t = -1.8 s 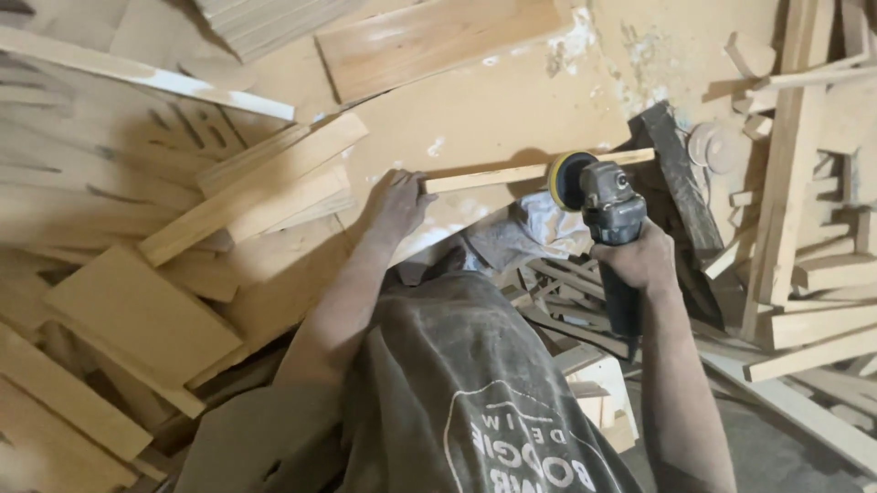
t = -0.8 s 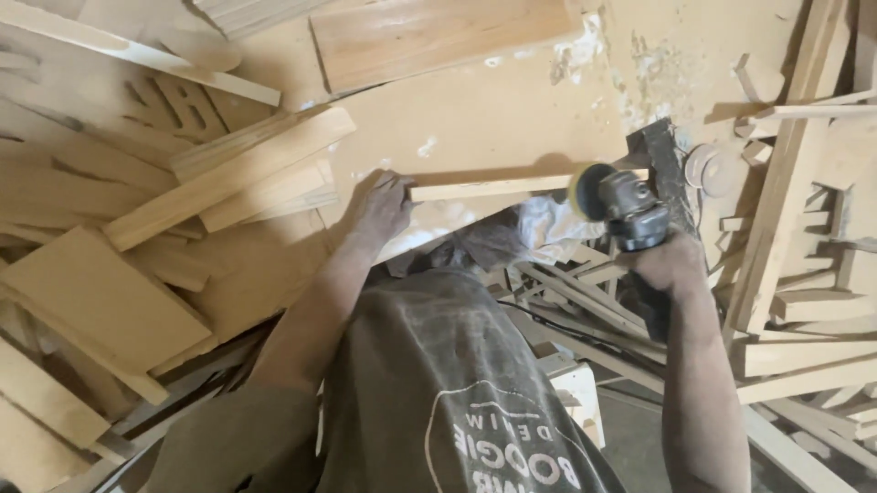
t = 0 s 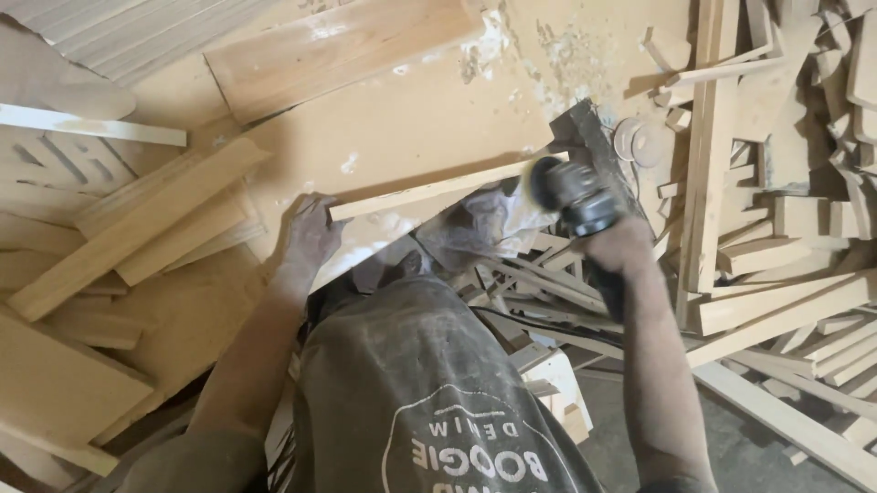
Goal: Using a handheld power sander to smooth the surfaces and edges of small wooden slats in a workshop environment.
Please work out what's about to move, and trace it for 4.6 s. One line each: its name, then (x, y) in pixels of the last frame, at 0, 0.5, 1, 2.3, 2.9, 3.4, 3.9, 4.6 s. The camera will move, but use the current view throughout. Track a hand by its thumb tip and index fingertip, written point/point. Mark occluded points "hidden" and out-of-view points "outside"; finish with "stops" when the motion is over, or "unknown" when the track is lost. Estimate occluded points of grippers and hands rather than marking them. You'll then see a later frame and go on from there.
handheld power sander with yellow disc: (588, 215) (594, 270) (523, 376) (410, 336) (452, 308) (447, 320) (404, 347) (428, 379)
short pale wooden board, streaked on one face: (449, 186) (449, 189) (452, 180) (418, 180) (423, 189) (423, 190) (425, 188) (428, 203)
left hand: (348, 221)/(337, 200) (365, 223)/(350, 177) (406, 173)/(432, 167) (445, 208)/(465, 174) (448, 209)/(466, 173) (448, 209)/(467, 175) (449, 209)/(466, 174) (424, 262)/(469, 263)
right hand: (565, 251)/(589, 233) (573, 268)/(577, 265) (522, 371)/(516, 358) (391, 335)/(397, 323) (443, 301)/(450, 285) (446, 310)/(450, 300) (391, 343)/(398, 329) (423, 368)/(426, 358)

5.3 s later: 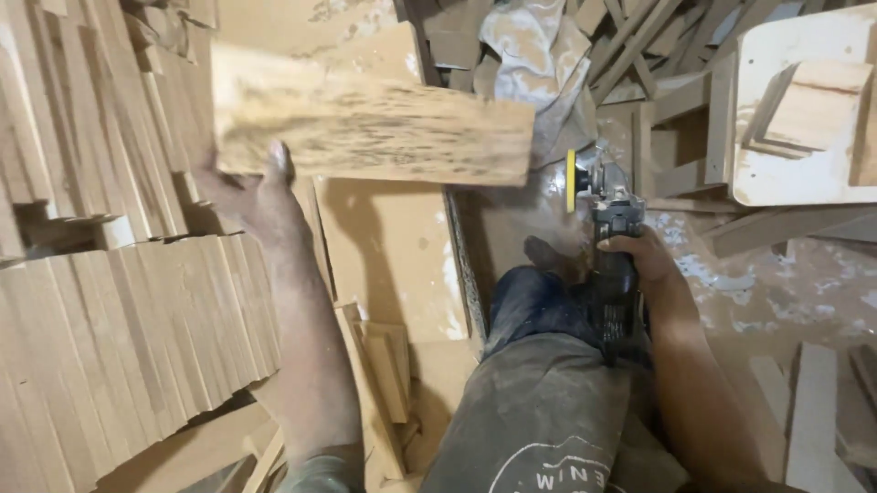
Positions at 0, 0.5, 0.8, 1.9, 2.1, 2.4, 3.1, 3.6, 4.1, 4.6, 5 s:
handheld power sander with yellow disc: (617, 244) (610, 251) (603, 252) (591, 226) (580, 176) (582, 194) (581, 182) (643, 206) (667, 195) (494, 179) (488, 120)
short pale wooden board, streaked on one face: (370, 126) (424, 181) (432, 176) (426, 176) (427, 176) (424, 174) (426, 172) (426, 177) (432, 171) (410, 185) (409, 189)
left hand: (284, 147)/(214, 144) (353, 226)/(333, 237) (371, 198)/(347, 186) (419, 152)/(390, 135) (418, 153)/(390, 135) (417, 152)/(389, 134) (417, 151)/(389, 135) (421, 163)/(385, 152) (453, 222)/(402, 177) (383, 221)/(357, 218) (379, 225)/(364, 218)
right hand: (594, 245)/(596, 234) (593, 255)/(594, 241) (586, 256)/(587, 248) (566, 237)/(572, 222) (559, 185)/(560, 167) (568, 217)/(561, 193) (558, 192)/(562, 174) (633, 216)/(623, 194) (660, 207)/(655, 173) (498, 210)/(510, 167) (490, 160)/(502, 124)

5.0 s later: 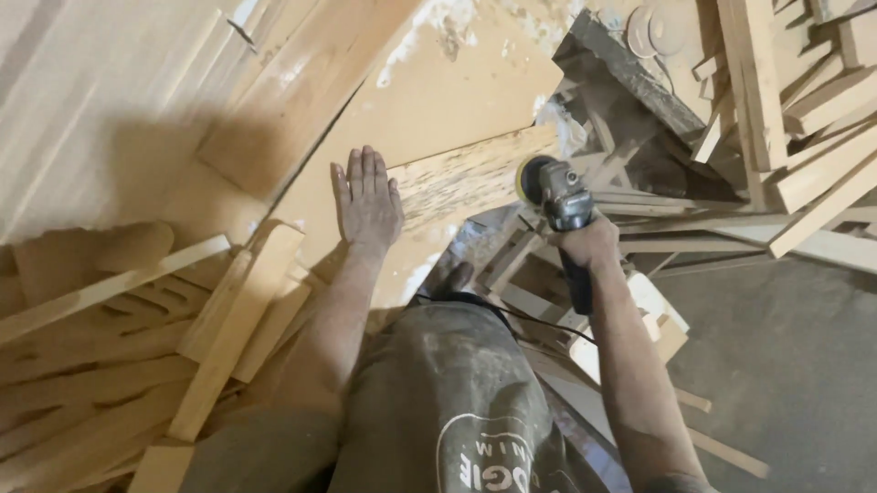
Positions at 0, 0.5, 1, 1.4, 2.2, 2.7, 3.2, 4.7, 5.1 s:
handheld power sander with yellow disc: (569, 215) (569, 196) (585, 174) (503, 219) (539, 245) (509, 259) (549, 250) (518, 232) (556, 243)
right hand: (547, 242)/(567, 224) (548, 221)/(564, 206) (566, 197)/(582, 182) (506, 240)/(522, 222) (529, 272)/(542, 241) (511, 286)/(524, 250) (539, 267)/(552, 248) (520, 259)/(526, 236) (553, 268)/(562, 249)

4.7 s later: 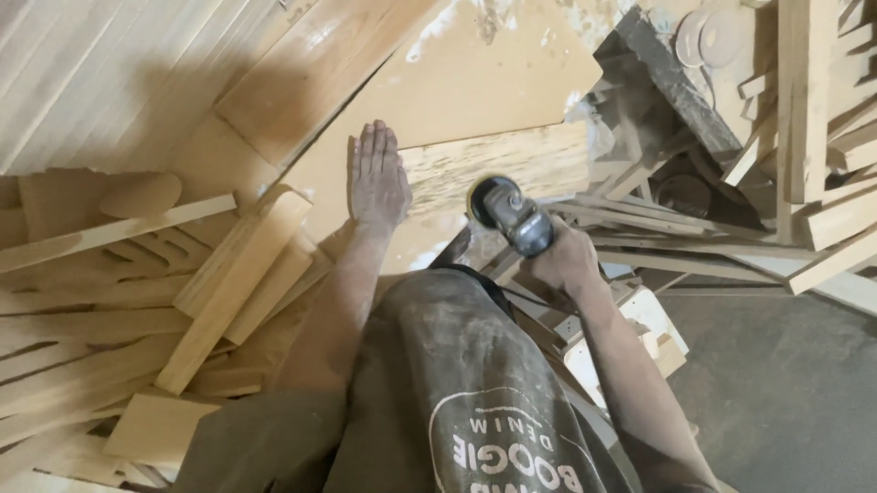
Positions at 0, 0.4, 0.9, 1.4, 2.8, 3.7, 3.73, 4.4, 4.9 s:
handheld power sander with yellow disc: (526, 230) (565, 245) (601, 282) (605, 301) (528, 208) (528, 222) (526, 233) (562, 255) (533, 258)
short pale wooden board, streaked on one face: (474, 170) (477, 168) (476, 165) (472, 181) (448, 187) (449, 180) (449, 179) (453, 184) (455, 184)
left hand: (400, 160)/(390, 128) (402, 158)/(391, 130) (460, 176)/(435, 122) (475, 165)/(442, 159) (416, 172)/(389, 139) stops
right hand: (525, 257)/(534, 235) (557, 271)/(570, 252) (583, 270)/(589, 270) (598, 290)/(601, 294) (524, 236)/(540, 217) (533, 252)/(542, 232) (528, 261)/(540, 238) (545, 282)/(564, 266) (517, 285)/(539, 258)

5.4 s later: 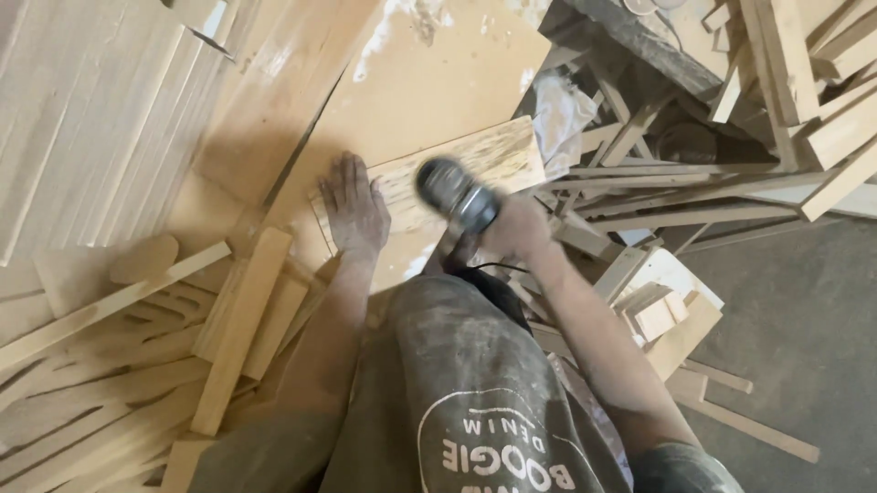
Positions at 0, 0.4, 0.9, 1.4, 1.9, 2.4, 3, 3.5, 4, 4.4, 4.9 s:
handheld power sander with yellow disc: (469, 205) (589, 227) (587, 282) (574, 269) (518, 225) (482, 219) (454, 204) (475, 211) (538, 212) (588, 218) (571, 179)
left hand: (378, 179)/(358, 154) (379, 179)/(357, 154) (460, 199)/(466, 166) (428, 164)/(420, 138) (371, 188)/(350, 163) stops
right hand: (490, 238)/(496, 219) (576, 249)/(589, 238) (569, 284)/(576, 277) (554, 281)/(568, 272) (522, 254)/(532, 223) (481, 248)/(495, 219) (457, 240)/(478, 205) (490, 235)/(494, 213) (519, 246)/(540, 218) (565, 242)/(586, 226) (554, 211)/(570, 188)

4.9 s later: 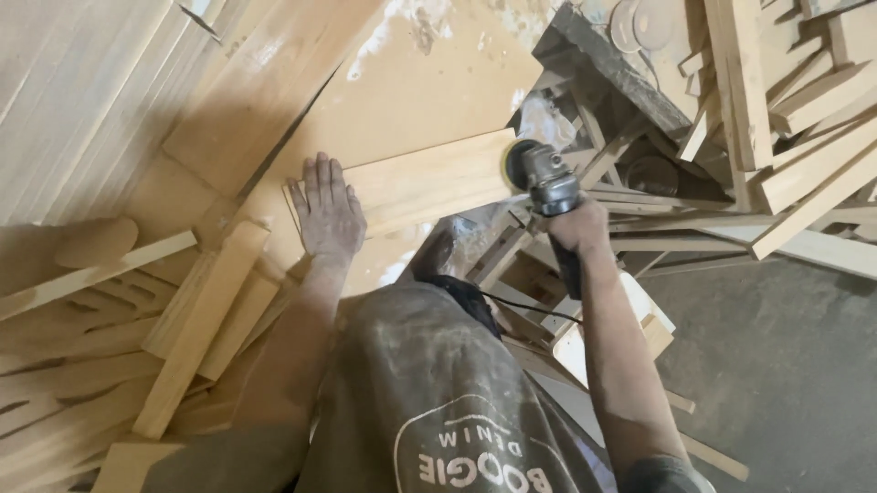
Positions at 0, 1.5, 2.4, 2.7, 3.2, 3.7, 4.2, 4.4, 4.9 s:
handheld power sander with yellow disc: (554, 200) (537, 184) (578, 261) (566, 299) (569, 308) (551, 282) (532, 211) (520, 195) (565, 199)
short pale wooden board, streaked on one face: (403, 189) (407, 189) (411, 184) (411, 187) (418, 159) (421, 192) (414, 191) stops
left hand: (353, 187)/(335, 158) (351, 187)/(336, 157) (347, 188)/(333, 159) (447, 205)/(424, 145) (411, 129)/(382, 137) (399, 227)/(412, 261) (365, 187)/(338, 157) stops
right hand: (535, 229)/(551, 208) (510, 220)/(530, 197) (556, 276)/(576, 265) (547, 299)/(556, 294) (549, 310)/(553, 308) (527, 292)/(543, 282) (524, 233)/(530, 224) (502, 230)/(521, 215) (553, 218)/(567, 208)

